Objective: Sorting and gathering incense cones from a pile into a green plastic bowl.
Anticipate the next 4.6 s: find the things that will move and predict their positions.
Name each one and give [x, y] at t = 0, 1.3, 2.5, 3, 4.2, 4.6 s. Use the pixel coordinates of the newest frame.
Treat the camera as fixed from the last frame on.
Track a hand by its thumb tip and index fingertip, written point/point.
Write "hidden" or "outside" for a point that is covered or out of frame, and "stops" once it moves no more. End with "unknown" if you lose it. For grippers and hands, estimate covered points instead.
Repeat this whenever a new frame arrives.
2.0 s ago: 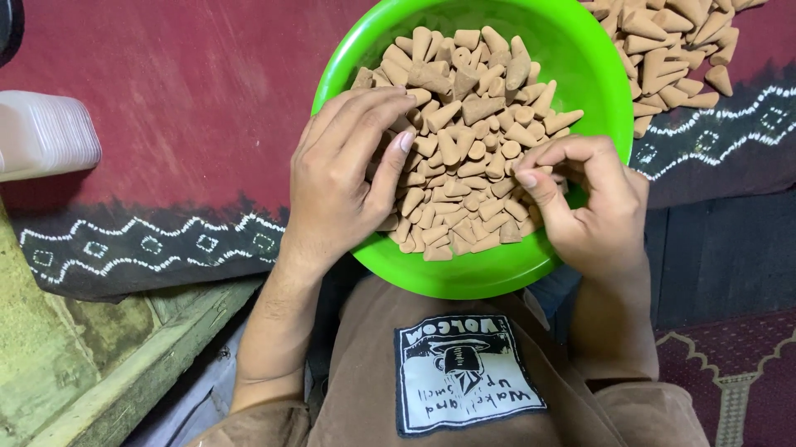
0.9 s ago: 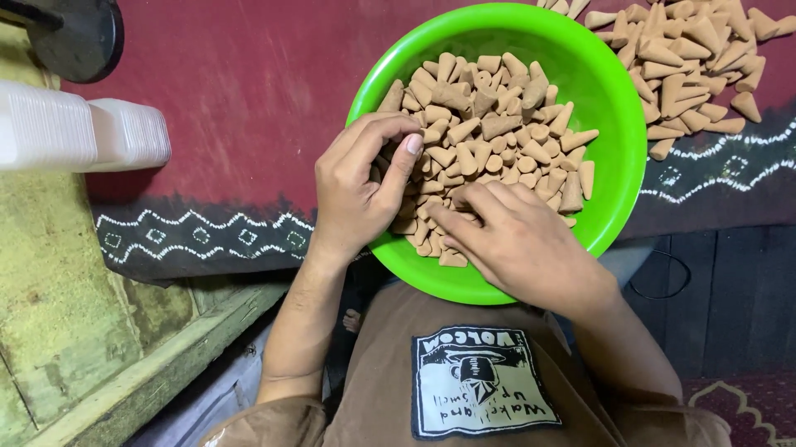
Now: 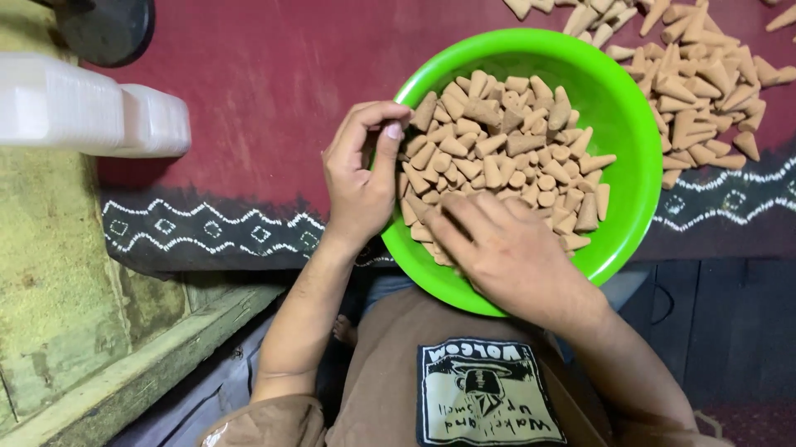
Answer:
tan incense cone: hidden hidden hidden [572, 132] [738, 112] hidden
left hand: [390, 119]/[404, 108] [399, 185]/[403, 180] [485, 174]/[487, 162] [475, 149]/[475, 138] [473, 152]/[472, 136] [469, 147]/[471, 134]
right hand: [446, 238]/[427, 210] [541, 217]/[533, 198] [591, 203]/[593, 191] [592, 153]/[576, 130] [719, 88]/[720, 86] [685, 103]/[690, 97]

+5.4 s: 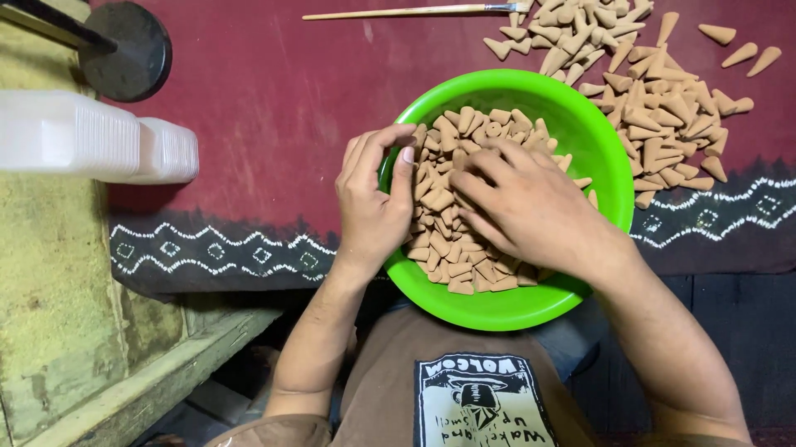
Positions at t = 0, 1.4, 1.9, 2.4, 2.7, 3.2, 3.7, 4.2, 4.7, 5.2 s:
tan incense cone: hidden hidden hidden hidden hidden [441, 186] [520, 172] [665, 100] [655, 100] [655, 100]
left hand: [405, 148]/[412, 133] [402, 149]/[396, 127] [403, 152]/[401, 132] [403, 152]/[402, 134] [403, 152]/[405, 135] [407, 152]/[403, 134] [413, 150]/[413, 135] stops
right hand: [460, 214]/[454, 181] [514, 235]/[502, 208] [478, 204]/[471, 172] [472, 193]/[454, 175] [458, 190]/[462, 174] [462, 183]/[455, 174] [542, 176]/[547, 171] [680, 107]/[690, 101] [572, 222]/[588, 184] [472, 255]/[507, 174]

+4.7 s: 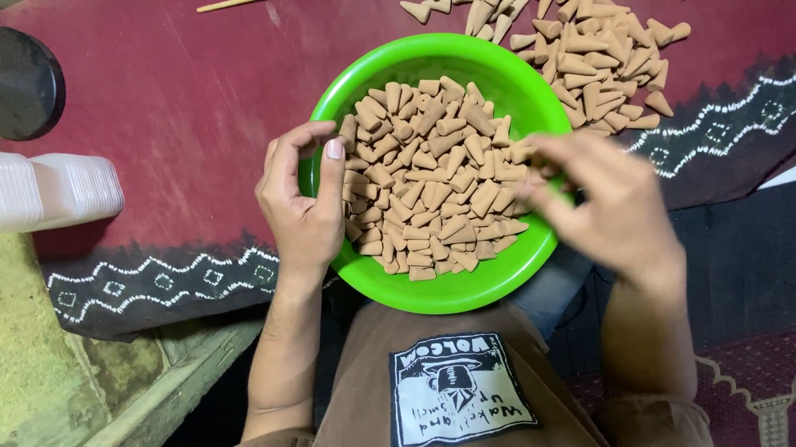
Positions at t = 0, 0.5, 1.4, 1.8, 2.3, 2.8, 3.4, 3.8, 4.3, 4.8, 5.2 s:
tan incense cone: hidden hidden hidden hidden hidden hidden [457, 93] [551, 144] [584, 152] hidden hidden
left hand: [333, 143]/[331, 130] [327, 148]/[327, 133] [326, 149]/[328, 137] [328, 146]/[330, 133] [329, 147]/[330, 133] [326, 149]/[327, 136] [418, 205]/[415, 189] [408, 206]/[398, 196] [384, 211]/[397, 188] [442, 207]/[427, 188] [432, 201]/[422, 181]
right hand: [514, 193]/[524, 149] [422, 243]/[441, 152] [427, 257]/[435, 157] [403, 245]/[406, 184] [400, 240]/[364, 210] [362, 97]/[400, 95] [470, 72]/[467, 82] [573, 132]/[571, 135] [612, 137]/[599, 132] [583, 141]/[575, 130] [495, 178]/[544, 150]

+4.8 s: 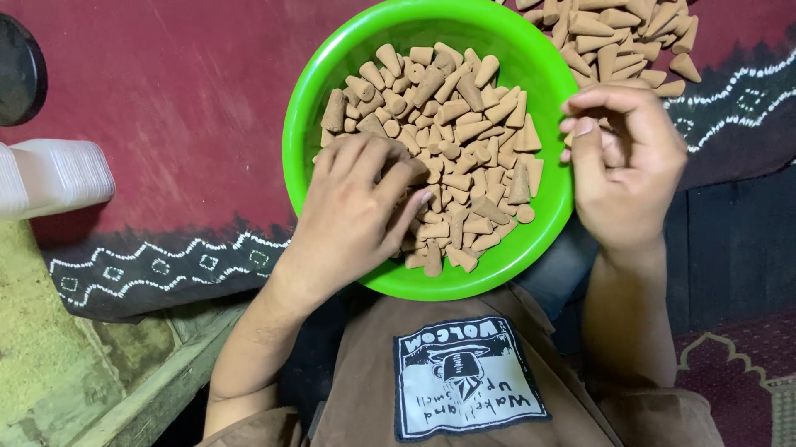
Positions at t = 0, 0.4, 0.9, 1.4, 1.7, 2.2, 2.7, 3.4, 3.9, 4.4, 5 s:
tan incense cone: hidden hidden [522, 135] [544, 126] [485, 134] [666, 37] hidden hidden hidden hidden hidden
tan incense cone: hidden hidden hidden hidden hidden hidden hidden hidden hidden [568, 158] [701, 52]
left hand: [430, 192]/[415, 171] [418, 186]/[408, 164] [405, 183]/[399, 161] [409, 185]/[403, 162] [411, 181]/[403, 157] [411, 178]/[402, 160] [415, 176]/[405, 159] [472, 263]/[498, 230] [412, 158]/[430, 144] [442, 189]/[440, 163] [462, 240]/[491, 238]
right hand: [588, 116]/[578, 104] [493, 157]/[546, 126] [511, 148]/[548, 125] [533, 141]/[539, 93] [482, 137]/[474, 130] [680, 15]/[701, 2] [643, 8]/[645, 4] [662, 53]/[668, 26] [526, 188]/[521, 163] [564, 162]/[577, 159] [709, 38]/[725, 37]

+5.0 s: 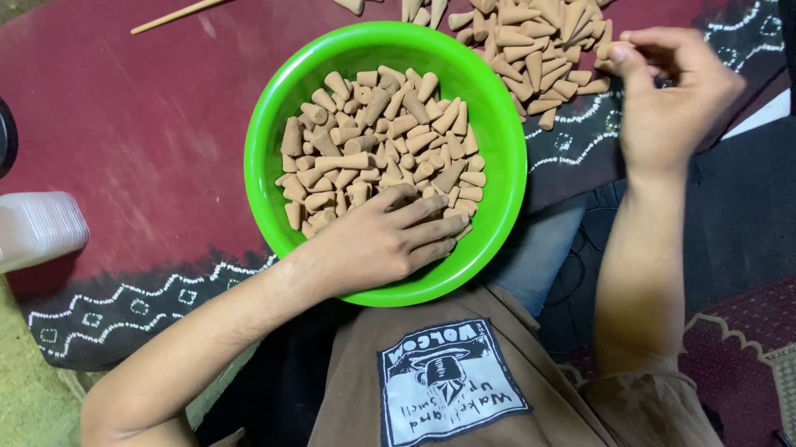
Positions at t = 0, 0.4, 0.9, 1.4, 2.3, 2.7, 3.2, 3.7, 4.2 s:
tan incense cone: [611, 51] [590, 59] hidden hidden hidden hidden hidden hidden hidden
left hand: [430, 244]/[455, 238] [429, 243]/[429, 238] [367, 174]/[374, 175] [347, 180]/[339, 173] [336, 172]/[336, 136] [334, 173]/[333, 136] [331, 168]/[330, 136] stops
right hand: [615, 39]/[626, 37] [598, 51]/[595, 41] [474, 158]/[475, 144] [420, 186]/[403, 159] [442, 156]/[431, 141] [417, 160]/[406, 137] [420, 153]/[417, 139] [408, 147]/[386, 132] [393, 213]/[396, 188]

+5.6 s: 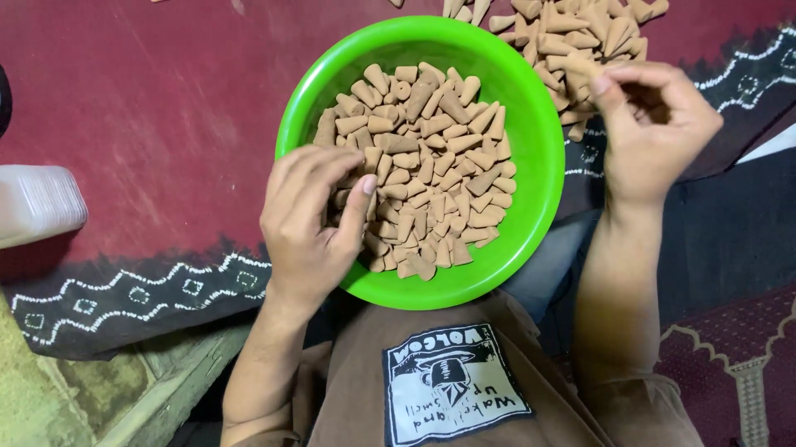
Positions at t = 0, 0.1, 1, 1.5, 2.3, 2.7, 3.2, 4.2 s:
tan incense cone: [581, 67] [591, 41] [578, 33] stops
small tan incense cone: hidden hidden hidden hidden hidden [425, 215] [429, 209] [455, 210]
left hand: [368, 174]/[360, 160] [384, 177]/[361, 137] [448, 239]/[442, 174] [271, 161]/[265, 125] [299, 191]/[289, 160] [311, 178]/[297, 169] [406, 201]/[416, 195] [443, 215]/[447, 203]
right hand: [594, 68]/[609, 71] [602, 48]/[615, 48] [438, 167]/[428, 131] [358, 252]/[315, 177] [419, 244]/[400, 217] [434, 227]/[425, 196] [432, 222]/[438, 198] [461, 208]/[467, 197]

